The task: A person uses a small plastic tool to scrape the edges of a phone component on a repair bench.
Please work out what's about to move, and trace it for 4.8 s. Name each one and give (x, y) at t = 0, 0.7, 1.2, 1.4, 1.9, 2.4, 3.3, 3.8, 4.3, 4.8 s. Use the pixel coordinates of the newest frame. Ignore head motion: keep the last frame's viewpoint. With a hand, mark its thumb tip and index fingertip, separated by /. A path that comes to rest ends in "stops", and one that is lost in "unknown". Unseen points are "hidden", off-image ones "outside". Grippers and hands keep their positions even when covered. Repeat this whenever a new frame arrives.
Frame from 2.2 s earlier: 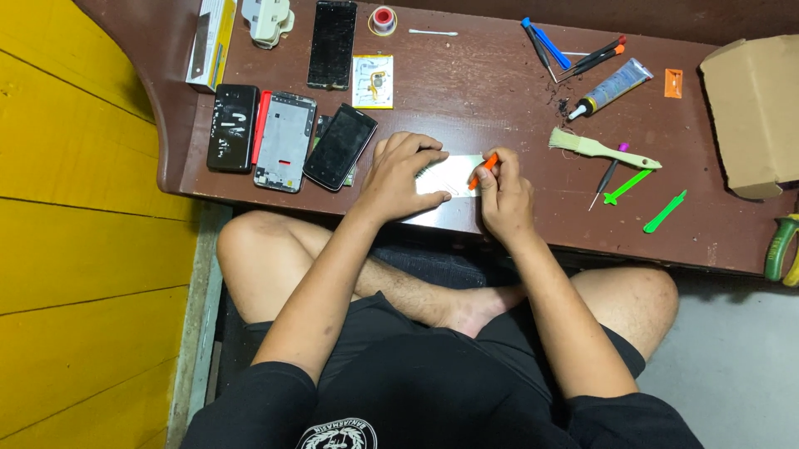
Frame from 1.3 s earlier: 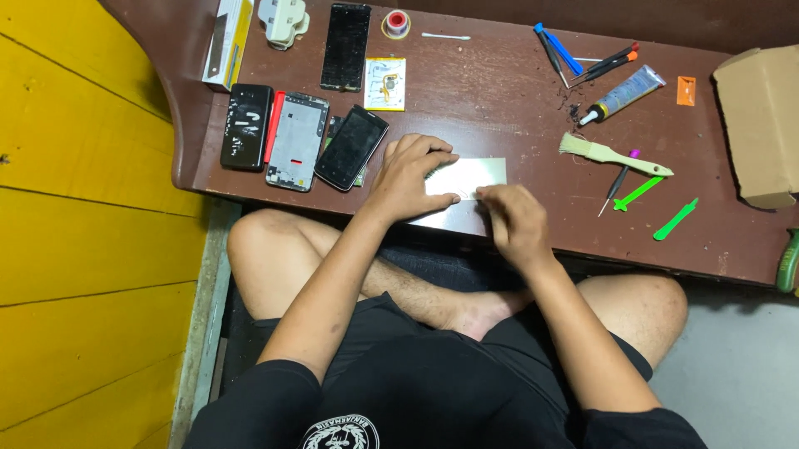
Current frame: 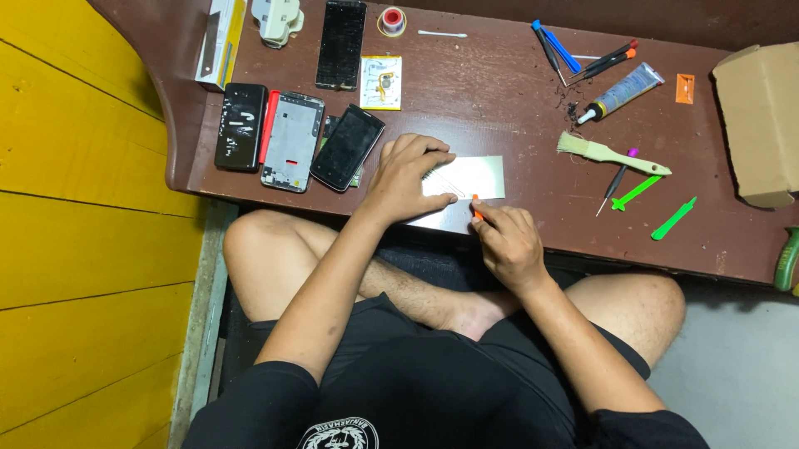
orange plastic pry tool: (477, 210) (477, 212) (473, 218) (470, 217) (503, 183) (479, 189) (465, 187) stops
left hand: (451, 200)/(450, 160) (451, 198)/(451, 159) (450, 198)/(450, 159) (449, 197)/(451, 158) (449, 199)/(450, 160) (449, 199)/(449, 161) (449, 197)/(450, 170) (446, 184)/(446, 176) (446, 183)/(446, 171) (439, 189)/(449, 141)
right hand: (474, 219)/(474, 222) (470, 215)/(471, 216) (461, 218)/(466, 212) (459, 220)/(464, 216) (500, 183)/(498, 182) (475, 191)/(474, 185) (475, 187)/(469, 188) (475, 187)/(471, 186) (476, 187)/(470, 186) (472, 188)/(477, 183)

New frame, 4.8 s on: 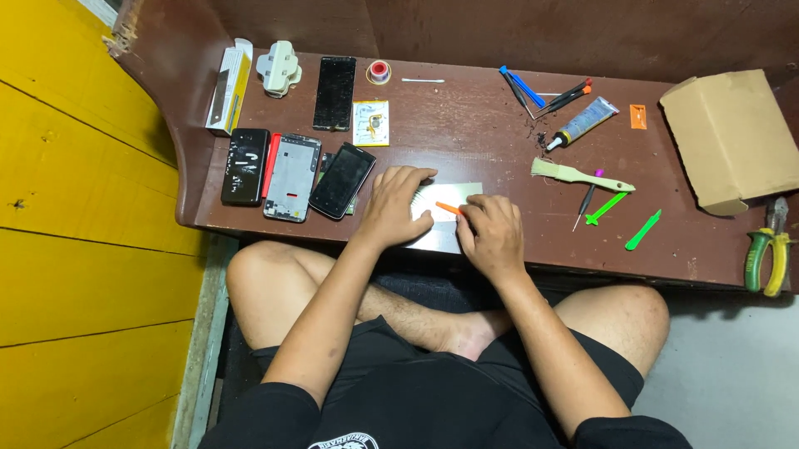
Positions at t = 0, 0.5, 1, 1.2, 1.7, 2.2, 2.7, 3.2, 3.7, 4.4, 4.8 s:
left hand: (428, 217)/(434, 174) (427, 208)/(432, 182) (429, 207)/(430, 189) (429, 205)/(428, 191) (428, 207)/(429, 192) (429, 207)/(430, 192) (430, 207)/(429, 192) (430, 207)/(430, 192) (430, 206)/(430, 193) (422, 199)/(424, 189) (417, 190)/(418, 180)

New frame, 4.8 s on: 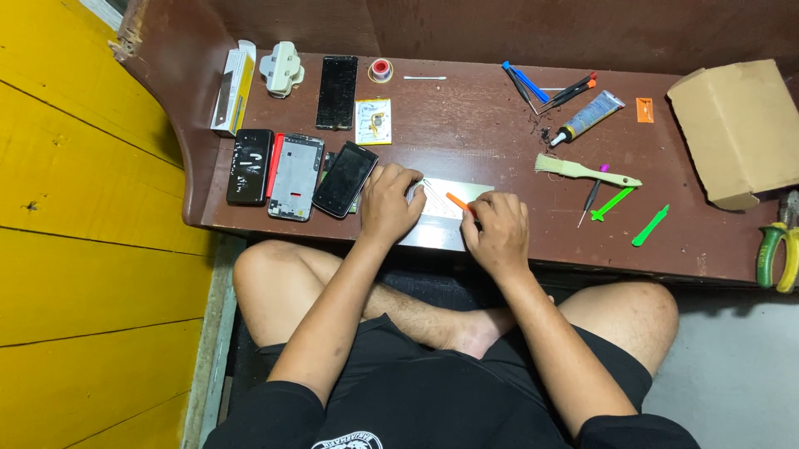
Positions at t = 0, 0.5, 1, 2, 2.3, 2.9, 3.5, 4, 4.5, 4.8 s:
orange plastic pry tool: (463, 206) (462, 206) (443, 196) (439, 190) (461, 180) (475, 179) (471, 182) (473, 185) stops
left hand: (419, 189)/(419, 180) (421, 190)/(419, 180) (423, 194)/(422, 183) (423, 191)/(422, 183) (423, 192)/(422, 183) (428, 178)/(425, 180) (430, 186)/(427, 176) (418, 173)/(418, 177) (434, 186)/(430, 181) (428, 177)/(426, 181)
right hand: (468, 208)/(471, 209) (466, 208)/(468, 208) (447, 198)/(449, 198) (443, 196)/(445, 193) (460, 183)/(457, 181) (472, 178)/(468, 174) (467, 179)/(465, 176) (467, 181)/(464, 178) stops

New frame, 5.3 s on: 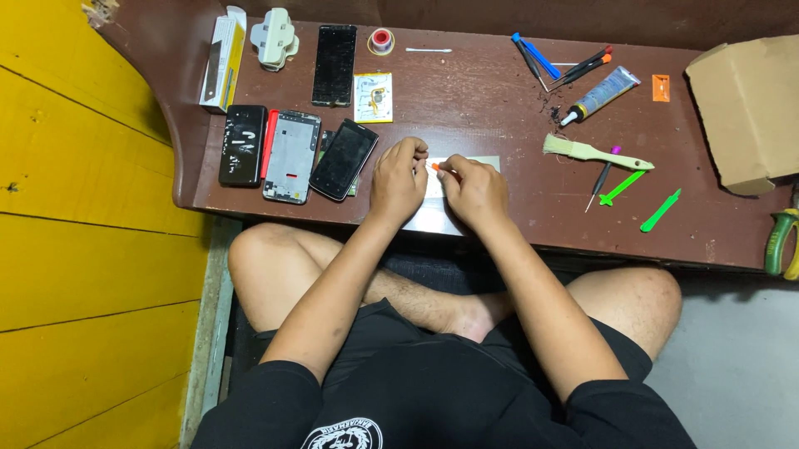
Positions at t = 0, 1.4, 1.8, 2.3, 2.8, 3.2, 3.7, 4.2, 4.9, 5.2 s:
orange plastic pry tool: (441, 170) (469, 165) (461, 165) (457, 168) (455, 167) (457, 165) (455, 166) (450, 168) (440, 167) (442, 165)
left hand: (421, 162)/(425, 152) (429, 161)/(428, 160) (434, 166)/(430, 160) (430, 162)/(426, 163) (430, 155)/(427, 159) (431, 162)/(426, 165) (428, 160)/(426, 161) (416, 156)/(414, 158) (407, 150)/(411, 152) (422, 153)/(421, 151)
right hand: (444, 175)/(445, 171) (467, 160)/(462, 159) (459, 165)/(454, 164) (454, 169)/(451, 167) (455, 168)/(451, 169) (455, 168)/(452, 168) (455, 168)/(450, 168) (454, 168)/(452, 169) (443, 173)/(443, 172) (444, 171)/(445, 171)

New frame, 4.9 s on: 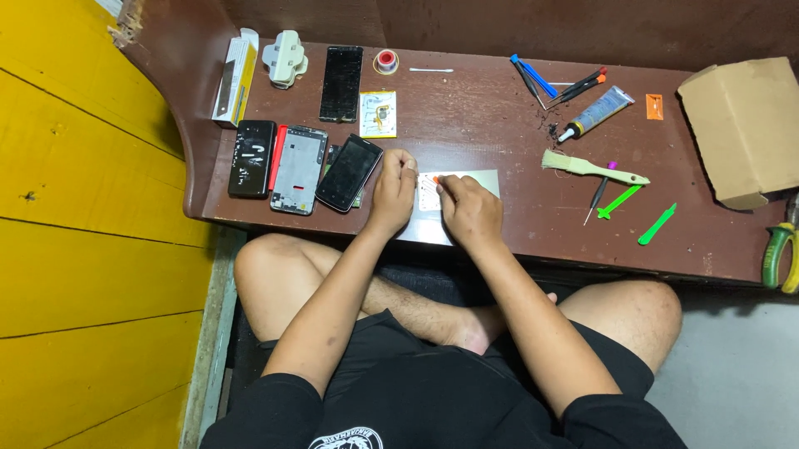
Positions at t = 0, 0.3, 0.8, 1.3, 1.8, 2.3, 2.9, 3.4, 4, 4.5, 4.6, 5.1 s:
orange plastic pry tool: (439, 182) (442, 180) (442, 179) (446, 181) (449, 184) (452, 187) (512, 189) (481, 168) (471, 150) (471, 148) (470, 141) (480, 150)
left hand: (408, 165)/(412, 168) (422, 168)/(421, 166) (425, 185)/(427, 185) (498, 158)/(499, 150) (506, 135)/(507, 116) (444, 161)/(443, 152) (454, 159)/(448, 167) (458, 194)/(453, 181) (457, 195)/(454, 174) stops
right hand: (443, 187)/(442, 186) (443, 185)/(445, 186) (445, 185)/(446, 184) (452, 191)/(455, 195) (452, 198)/(456, 198) (451, 190)/(448, 181) (509, 196)/(506, 187) (484, 176)/(482, 171) (474, 163)/(470, 155) (476, 163)/(470, 156) (476, 154)/(469, 147) (486, 158)/(482, 153)

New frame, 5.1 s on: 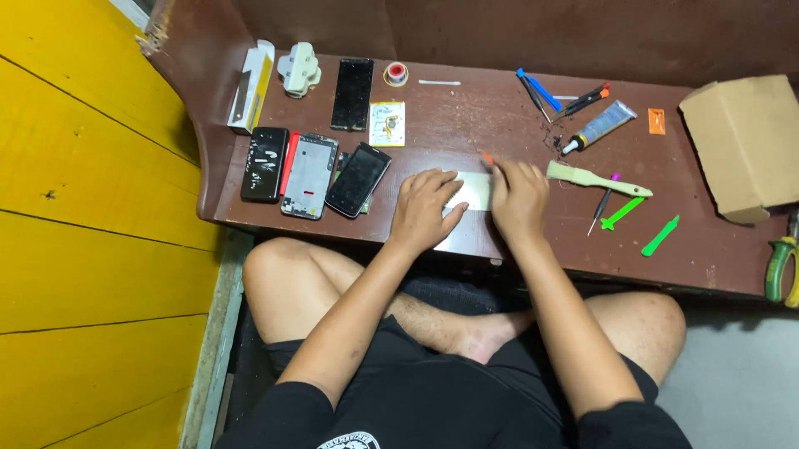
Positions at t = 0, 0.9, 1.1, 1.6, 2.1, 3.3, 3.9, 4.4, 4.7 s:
orange plastic pry tool: (489, 161) (486, 199) (491, 199) (479, 187) (475, 187) (470, 187) (472, 184) (478, 183) (483, 183)
right hand: (494, 169)/(491, 164) (488, 203)/(490, 202) (493, 203)/(494, 201) (481, 186)/(480, 188) (481, 185)/(478, 188) (477, 187)/(475, 188) (478, 182)/(478, 184) (469, 182)/(478, 183) (470, 180)/(481, 185)

